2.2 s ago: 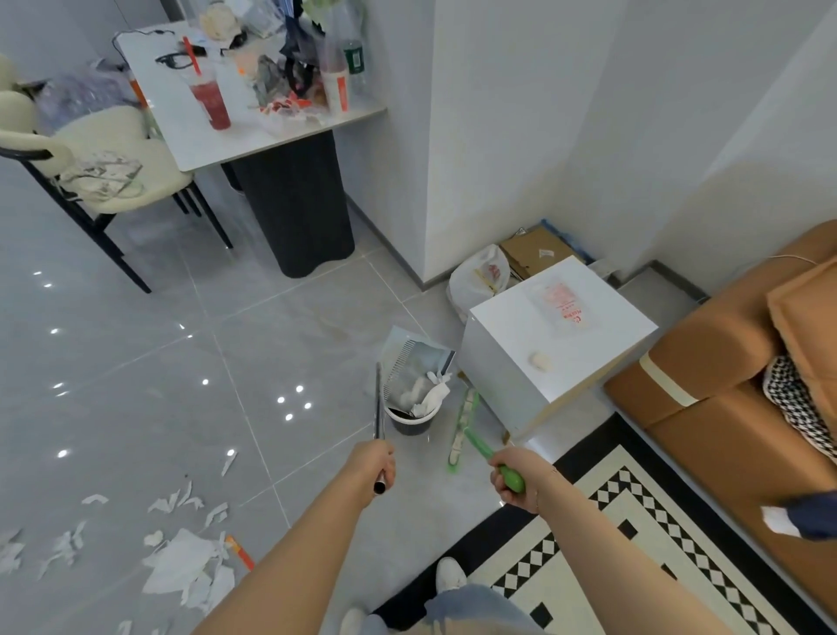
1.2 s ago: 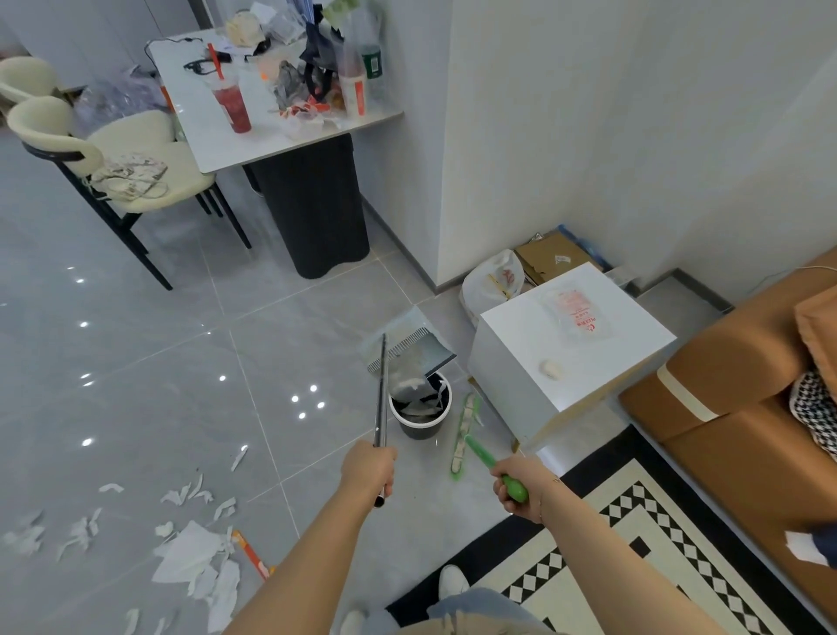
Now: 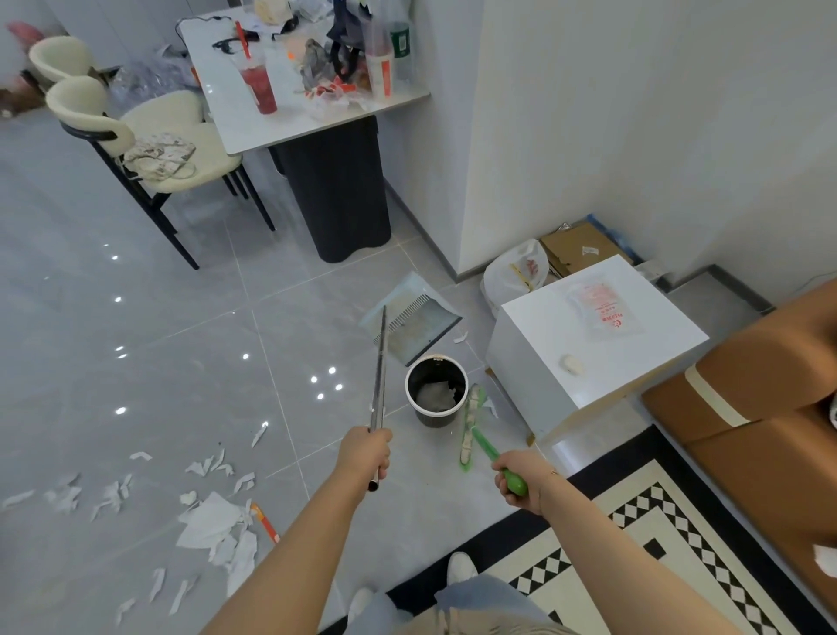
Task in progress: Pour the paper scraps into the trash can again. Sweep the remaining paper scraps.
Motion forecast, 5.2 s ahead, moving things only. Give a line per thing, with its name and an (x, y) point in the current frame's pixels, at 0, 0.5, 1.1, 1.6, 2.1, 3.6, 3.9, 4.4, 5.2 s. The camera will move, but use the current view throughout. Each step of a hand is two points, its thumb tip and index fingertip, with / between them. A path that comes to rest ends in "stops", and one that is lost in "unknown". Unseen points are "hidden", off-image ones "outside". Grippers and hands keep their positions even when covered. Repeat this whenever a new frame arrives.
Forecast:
grey long-handled dustpan: (411, 321) (317, 366) (315, 327) (325, 308) (329, 343) (266, 475) (266, 492) (244, 519) (236, 504)
green broom: (476, 435) (428, 405) (440, 302) (440, 322) (470, 339) (328, 413) (291, 415) (298, 429) (303, 451)
small white paper scraps: (437, 394) (437, 394) (437, 394) (437, 394) (437, 394) (306, 429) (313, 492) stops
left hand: (387, 439)/(388, 444) (314, 457)/(310, 459) (317, 395)/(311, 391) (334, 370)/(332, 365) (332, 398)/(322, 390) (246, 532)/(228, 537) (234, 552)/(218, 551) (223, 567)/(205, 569) (219, 544)/(199, 549)
right hand: (497, 473)/(496, 472) (449, 439)/(451, 437) (454, 330)/(456, 333) (470, 357)/(464, 356) (506, 372)/(500, 375) (370, 419)/(370, 429) (330, 420)/(335, 425) (343, 410)/(349, 413) (347, 444)/(354, 445)

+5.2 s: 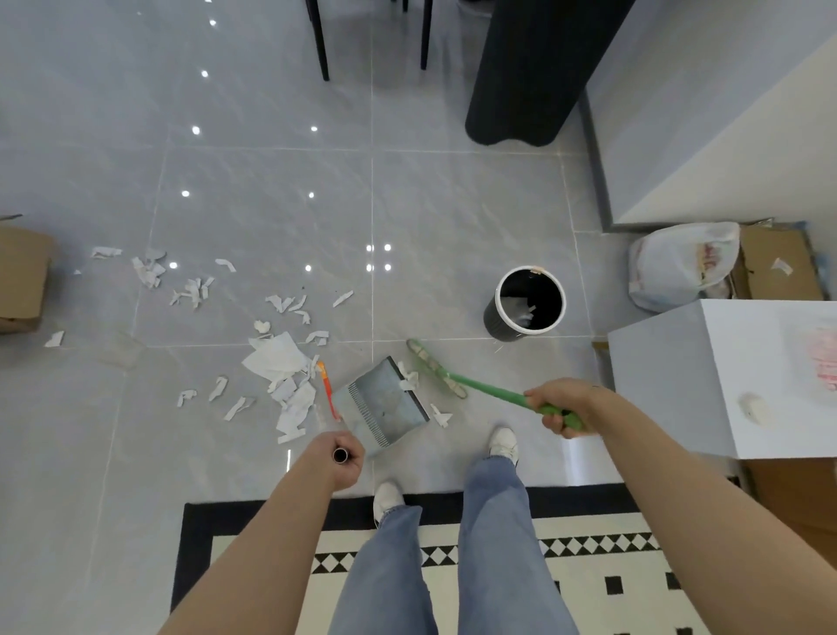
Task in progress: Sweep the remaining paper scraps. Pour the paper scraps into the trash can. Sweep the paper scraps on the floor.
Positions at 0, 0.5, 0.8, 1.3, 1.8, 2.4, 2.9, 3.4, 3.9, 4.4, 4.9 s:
grey long-handled dustpan: (382, 406) (386, 431) (391, 438) (395, 450) (437, 439) (605, 294) (685, 258) (691, 236) (664, 240) (500, 405) (316, 616)
green broom: (468, 382) (452, 395) (471, 425) (454, 456) (547, 450) (676, 436) (704, 378) (712, 374) (660, 428) (567, 543) (458, 623)
small white paper scraps: (441, 416) (441, 416) (414, 425) (414, 428) (407, 402) (488, 272) (533, 262) (524, 314) stops
left hand: (354, 438)/(339, 437) (336, 468)/(336, 466) (346, 471)/(331, 471) (356, 484)/(350, 485) (404, 469)/(390, 464) (528, 359)/(548, 345) (606, 374)/(614, 385) (610, 368)/(617, 373) (554, 374)/(562, 384) (408, 502)/(388, 524) outside
right hand: (536, 408)/(528, 405) (495, 449)/(492, 456) (555, 455)/(547, 451) (494, 505)/(485, 501) (596, 515)/(596, 522) (712, 466)/(722, 466) (737, 405)/(745, 401) (737, 401)/(745, 396) (682, 461)/(693, 465) (600, 585)/(608, 595) outside

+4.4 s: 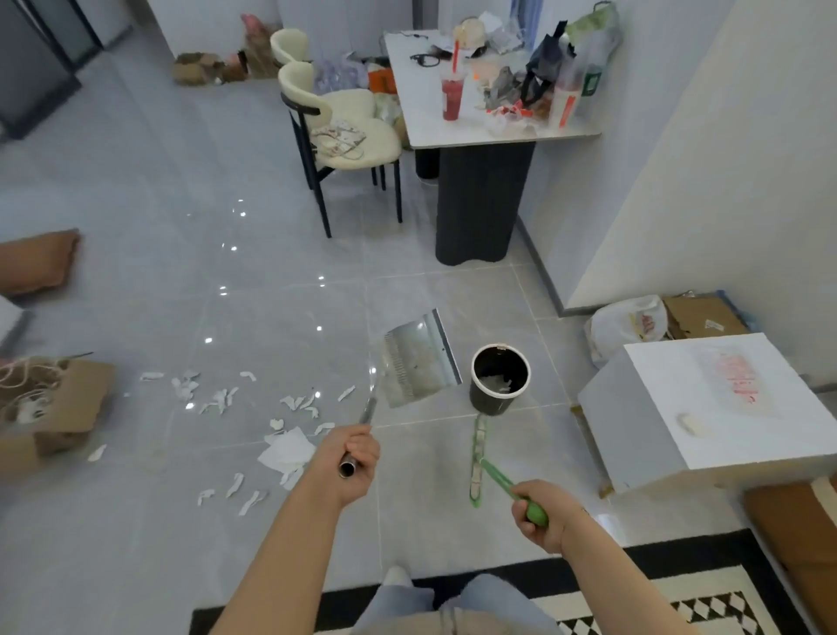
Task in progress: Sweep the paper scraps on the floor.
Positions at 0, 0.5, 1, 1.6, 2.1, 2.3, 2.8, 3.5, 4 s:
grey long-handled dustpan: (416, 360) (315, 460) (118, 461) (37, 466) (10, 452) outside (35, 426) (162, 446) (202, 444)
green broom: (489, 469) (420, 538) (216, 560) (126, 530) (133, 518) (52, 538) (143, 487) (257, 393) (307, 415)
pile of white paper scraps: (301, 491) (301, 491) (301, 491) (301, 491) (287, 447) (259, 439) (259, 439) (284, 430) (309, 431)
large white paper scrap: (286, 452) (286, 452) (286, 452) (286, 452) (286, 452) (286, 452) (286, 452) (319, 424) (317, 434)
left hand: (372, 430)/(358, 434) (256, 585)/(241, 595) (67, 548)/(63, 551) outside/(14, 528) outside outside (4, 501)/outside (136, 482)/(116, 481) (149, 485)/(150, 480)
right hand: (517, 497)/(519, 496) (448, 591)/(447, 589) (265, 601)/(266, 591) (158, 573)/(149, 578) (161, 554)/(160, 557) (107, 557)/(103, 560) (187, 513)/(179, 513) (291, 425)/(292, 427) (322, 456)/(331, 461)

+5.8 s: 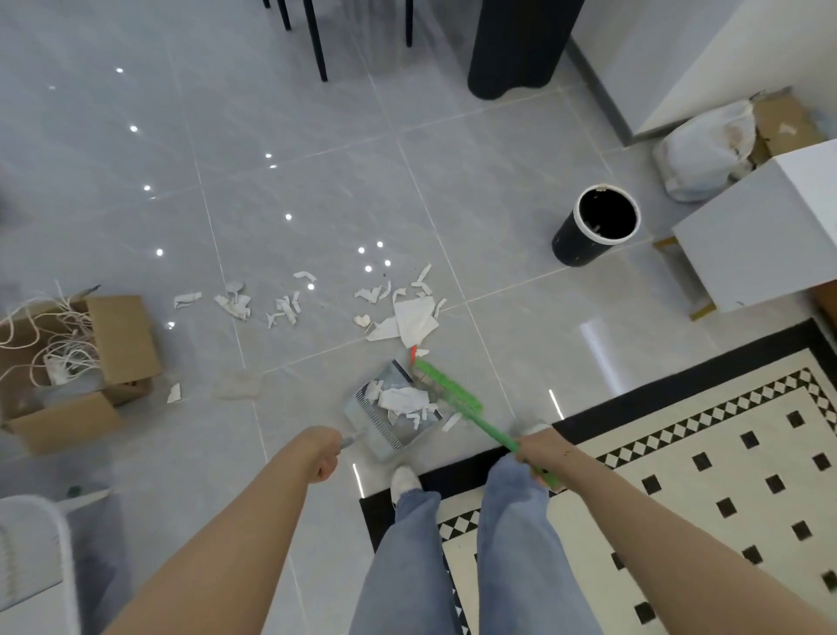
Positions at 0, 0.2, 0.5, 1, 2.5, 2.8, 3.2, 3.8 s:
grey long-handled dustpan: hidden hidden hidden (375, 420) (282, 440) (262, 454) (297, 450) (252, 487)
green broom: (467, 411) (475, 393) (508, 411) (435, 405) (373, 445) (375, 450) (368, 397) (289, 417)
orange wrapper strip: (412, 356) (380, 364) (365, 364) stops
pile of white paper scraps: hidden hidden hidden (378, 403) (283, 420) (263, 436) (300, 431) (247, 476)
right hand: (525, 459)/(521, 459) (554, 449)/(542, 446) (547, 462)/(548, 461) (506, 459)/(496, 456) (442, 475)/(444, 477) (435, 471)/(432, 474) (438, 415)/(440, 416) (352, 418)/(352, 420)

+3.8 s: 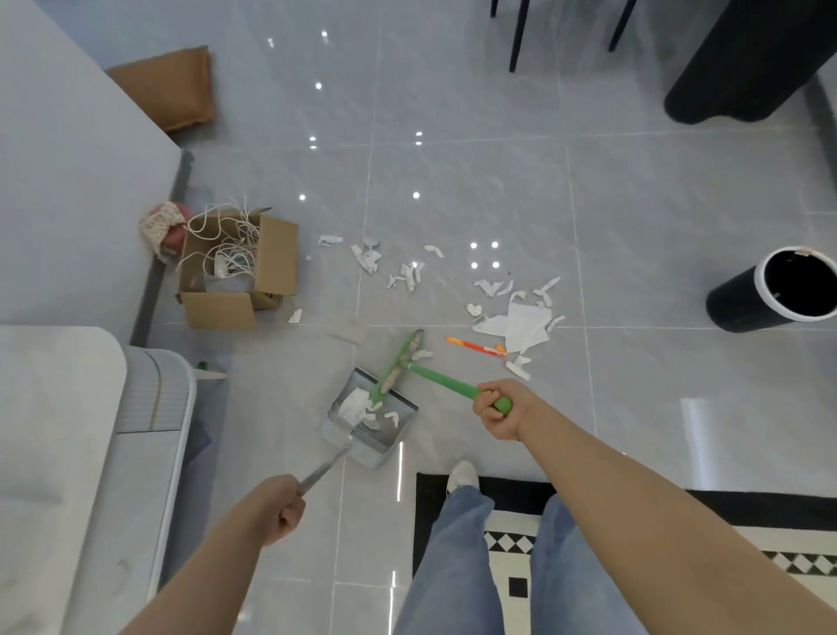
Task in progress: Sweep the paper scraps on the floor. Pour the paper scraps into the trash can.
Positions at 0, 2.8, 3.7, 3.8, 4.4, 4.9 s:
grey long-handled dustpan: (368, 418) (486, 407) (576, 377) (616, 356) outside outside
green broom: (418, 369) (580, 440) (706, 463) (737, 459) outside outside
orange wrapper strip: (476, 347) (493, 401) (570, 362) (602, 342) outside outside
pile of white paper scraps: (358, 407) (483, 391) (561, 356) (595, 336) outside outside
left hand: (288, 500)/(292, 493) (427, 425)/(424, 424) (471, 433)/(482, 440) (497, 426)/(513, 435) (817, 360)/outside outside
right hand: (474, 392)/(475, 395) (636, 540)/(613, 517) (740, 515)/(754, 518) (770, 521)/(791, 528) outside outside

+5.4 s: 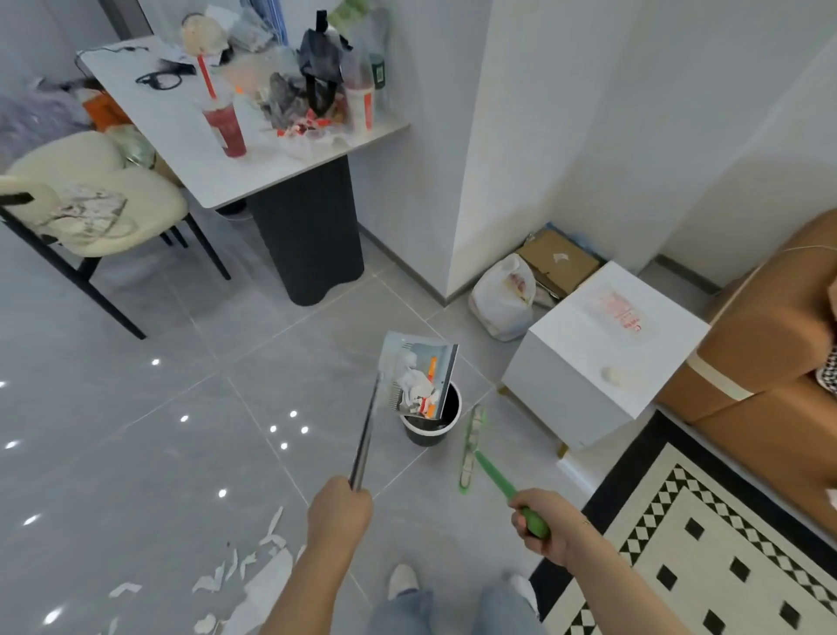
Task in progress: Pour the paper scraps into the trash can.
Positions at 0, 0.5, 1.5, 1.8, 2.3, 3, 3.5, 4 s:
grey long-handled dustpan: (416, 376) (463, 372) (486, 364) (485, 370) (483, 355) (486, 339) (474, 392) (324, 597)
green broom: (481, 458) (506, 435) (539, 436) (541, 440) (545, 439) (554, 437) (560, 467) (468, 593)
orange wrapper strip: (429, 386) (473, 387) (475, 393) (476, 403) (498, 409) hidden hidden hidden
pile of white paper scraps: (415, 385) (431, 388) (435, 380) (439, 395) (438, 413) stops
left hand: (354, 494)/(355, 502) (402, 489)/(409, 487) (461, 471)/(469, 472) (460, 485)/(468, 485) (463, 493)/(468, 489) (475, 448)/(482, 446) (463, 480)/(454, 483) outside
right hand: (510, 511)/(512, 510) (539, 467)/(545, 463) (581, 468)/(573, 466) (585, 475)/(579, 473) (587, 471)/(585, 468) (592, 467)/(590, 466) (586, 485)/(590, 480) (515, 608)/(517, 606)

